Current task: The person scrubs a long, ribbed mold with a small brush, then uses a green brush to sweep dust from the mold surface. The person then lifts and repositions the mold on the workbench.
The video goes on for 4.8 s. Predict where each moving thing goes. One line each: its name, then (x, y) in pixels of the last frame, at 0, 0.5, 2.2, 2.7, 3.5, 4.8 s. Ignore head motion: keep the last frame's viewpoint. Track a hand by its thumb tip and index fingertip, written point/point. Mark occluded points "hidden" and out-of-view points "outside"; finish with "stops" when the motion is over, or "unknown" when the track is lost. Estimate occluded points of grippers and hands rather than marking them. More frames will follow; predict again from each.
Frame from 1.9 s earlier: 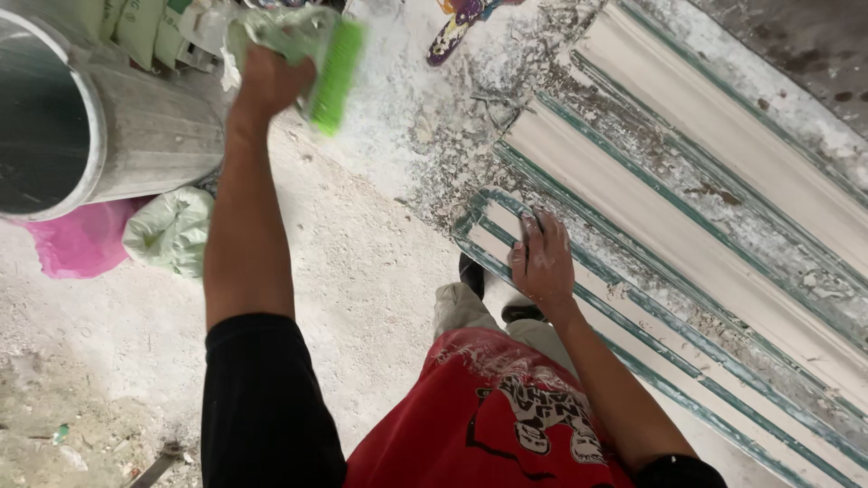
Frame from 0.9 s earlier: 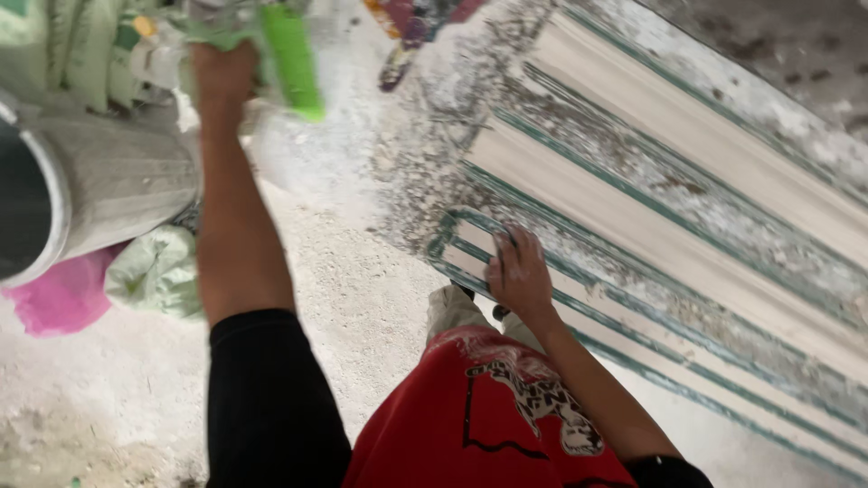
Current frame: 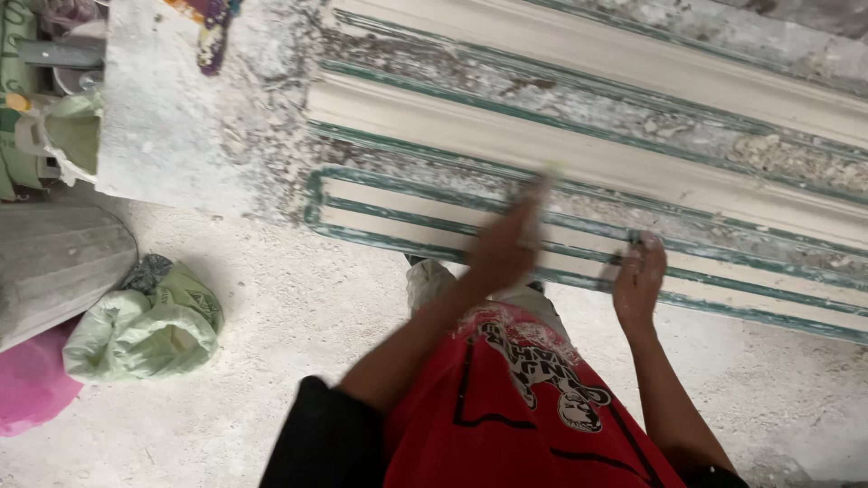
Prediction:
green hand brush: (538, 206) (694, 262) (445, 152) (557, 133) (490, 53) (758, 150)
left hand: (526, 229)/(524, 185) (680, 287)/(691, 243) (439, 168)/(400, 144) (536, 143)/(523, 102) (471, 48)/outside (732, 167)/(742, 114)
right hand: (633, 253)/(646, 237) (690, 306)/(655, 300) (687, 227)/(704, 217) (699, 210)/(695, 224) (718, 144)/(740, 122) outside

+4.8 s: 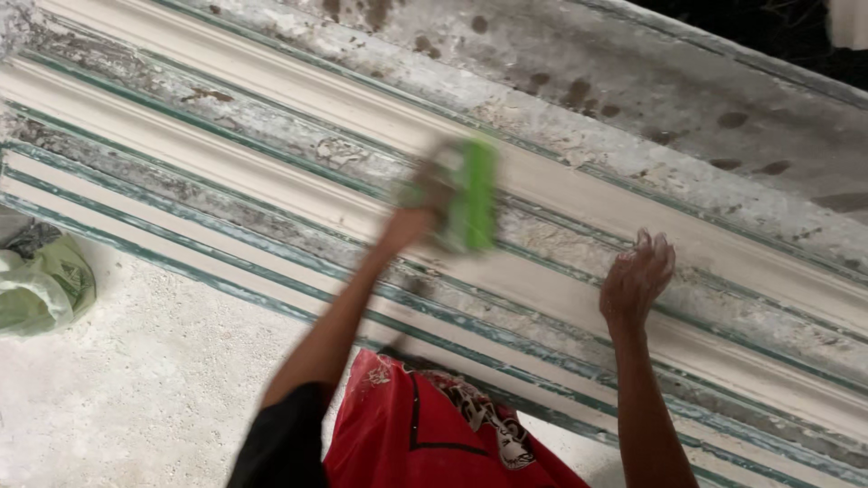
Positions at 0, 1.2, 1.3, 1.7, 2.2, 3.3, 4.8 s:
green hand brush: (464, 195) (532, 128) (400, 39) (716, 232) (406, 186) (253, 237) (520, 371)
left hand: (436, 208)/(445, 157) (513, 122)/(515, 87) (408, 54)/(393, 10) (704, 209)/(707, 174) (408, 180)/(379, 137) (271, 243)/(241, 193) (529, 379)/(513, 337)
right hand: (624, 254)/(639, 232) (721, 212)/(744, 197) (711, 213)/(732, 199) (800, 245)/(816, 227) (675, 285)/(668, 284) (609, 329)/(630, 306) (654, 454)/(619, 426)

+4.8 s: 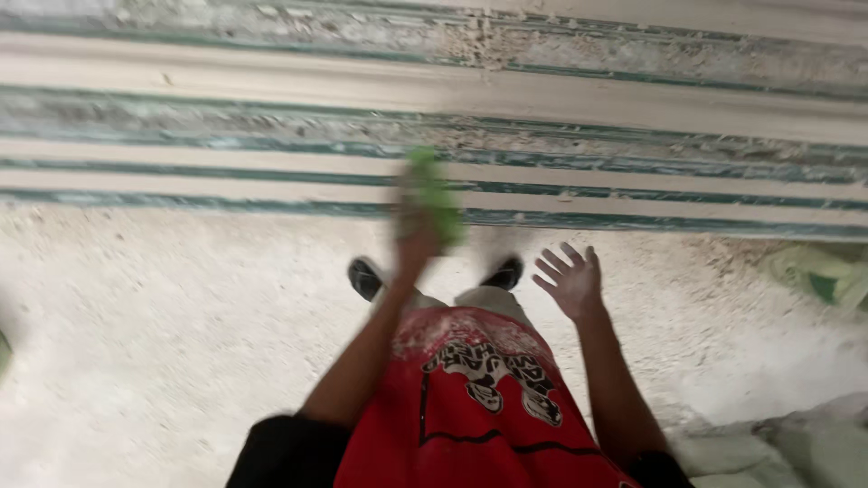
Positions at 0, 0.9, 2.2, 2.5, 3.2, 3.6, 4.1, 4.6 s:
green hand brush: (429, 198) (605, 186) (588, 135) (404, 89) (525, 76) outside outside outside
left hand: (438, 200)/(410, 167) (583, 176)/(576, 135) (569, 128)/(560, 112) (399, 66)/(407, 66) (531, 82)/(506, 44) outside outside outside
right hand: (590, 246)/(558, 244) (632, 161)/(628, 162) (630, 75)/(640, 55) (644, 75)/(648, 51) (645, 86)/(654, 65) (645, 86)/(657, 65) (643, 90)/(662, 70) (663, 89)/(670, 70)

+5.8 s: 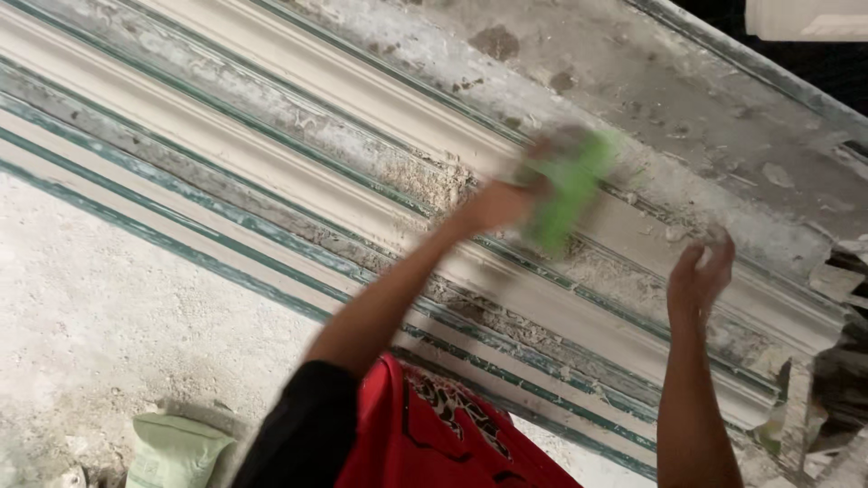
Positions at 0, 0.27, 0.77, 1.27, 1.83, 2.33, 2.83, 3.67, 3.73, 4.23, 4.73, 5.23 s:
green hand brush: (567, 187) (344, 135) (295, 111) (413, 185) (464, 269) (528, 367) (360, 290) (667, 429) (685, 456) (488, 354) (588, 365) (666, 432)
left hand: (537, 177)/(553, 139) (342, 124)/(331, 70) (273, 128)/(268, 53) (394, 207)/(386, 150) (427, 268)/(436, 228) (515, 346)/(526, 301) (359, 300)/(360, 270) (641, 464)/(666, 425) (661, 467)/(677, 429) (517, 348)/(505, 304) (554, 367)/(565, 320) (646, 415)/(657, 369)
right hand: (699, 237)/(712, 220) (646, 281)/(655, 266) (627, 272)/(654, 264) (627, 287)/(637, 287) (573, 316)/(608, 300) (569, 356)/(598, 347) (550, 406)/(533, 390) (647, 440)/(633, 414) (685, 458)/(661, 425) (715, 452)/(701, 431) (751, 425)/(751, 410) (758, 402)/(742, 390)

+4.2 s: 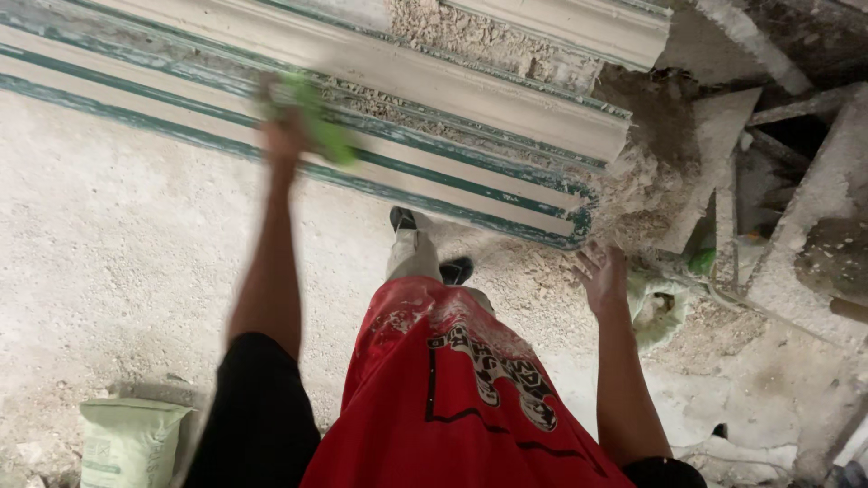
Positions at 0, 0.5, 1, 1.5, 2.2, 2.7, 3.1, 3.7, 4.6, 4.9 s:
green hand brush: (312, 117) (403, 92) (538, 201) (427, 150) (594, 163) (495, 144) (574, 137) (562, 88) outside (589, 34)
left hand: (336, 99)/(310, 50) (363, 94)/(366, 47) (516, 190)/(522, 147) (423, 154)/(416, 115) (587, 152)/(584, 107) (495, 144)/(464, 107) (561, 131)/(558, 73) (561, 82)/(565, 35) outside (586, 40)/outside
right hand: (609, 234)/(603, 232) (632, 192)/(638, 188) (635, 168)/(626, 173) (632, 166)/(623, 168) (622, 158)/(601, 162) (633, 161)/(595, 171) (639, 166)/(634, 167) (660, 84)/(658, 92) (691, 85)/(683, 104) (690, 42)/(689, 58)

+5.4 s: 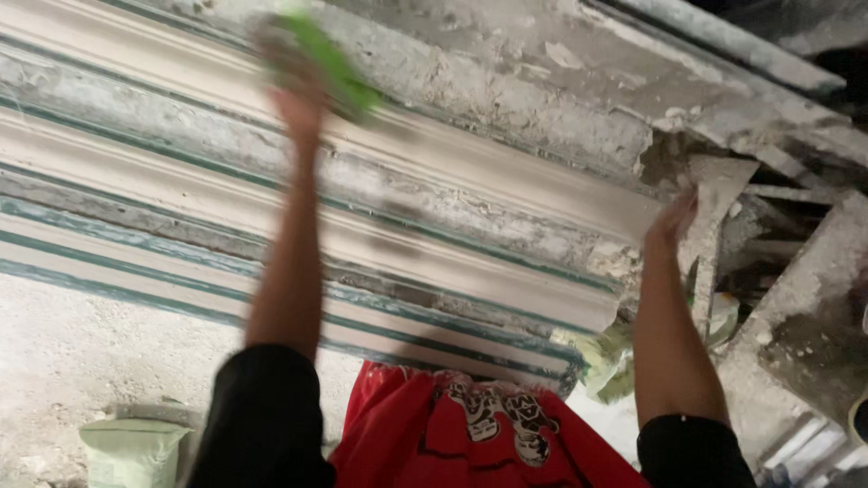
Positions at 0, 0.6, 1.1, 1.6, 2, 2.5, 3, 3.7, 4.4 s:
green hand brush: (320, 62) (299, 38) (562, 126) (437, 124) (613, 186) (688, 273) (544, 253) (635, 338) (601, 375)
left hand: (330, 45)/outside (355, 48)/(308, 8) (539, 141)/(532, 81) (434, 131)/(409, 94) (596, 167)/(587, 120) (715, 241)/(723, 215) (554, 239)/(533, 189) (626, 299)/(628, 273) (590, 374)/(595, 336)
right hand: (709, 170)/(709, 163) (731, 189)/(720, 172) (689, 168)/(702, 161) (649, 158)/(644, 158) (702, 182)/(693, 179) (712, 185)/(702, 187) (641, 259)/(601, 258) (646, 272)/(626, 262) (611, 336)/(582, 315)

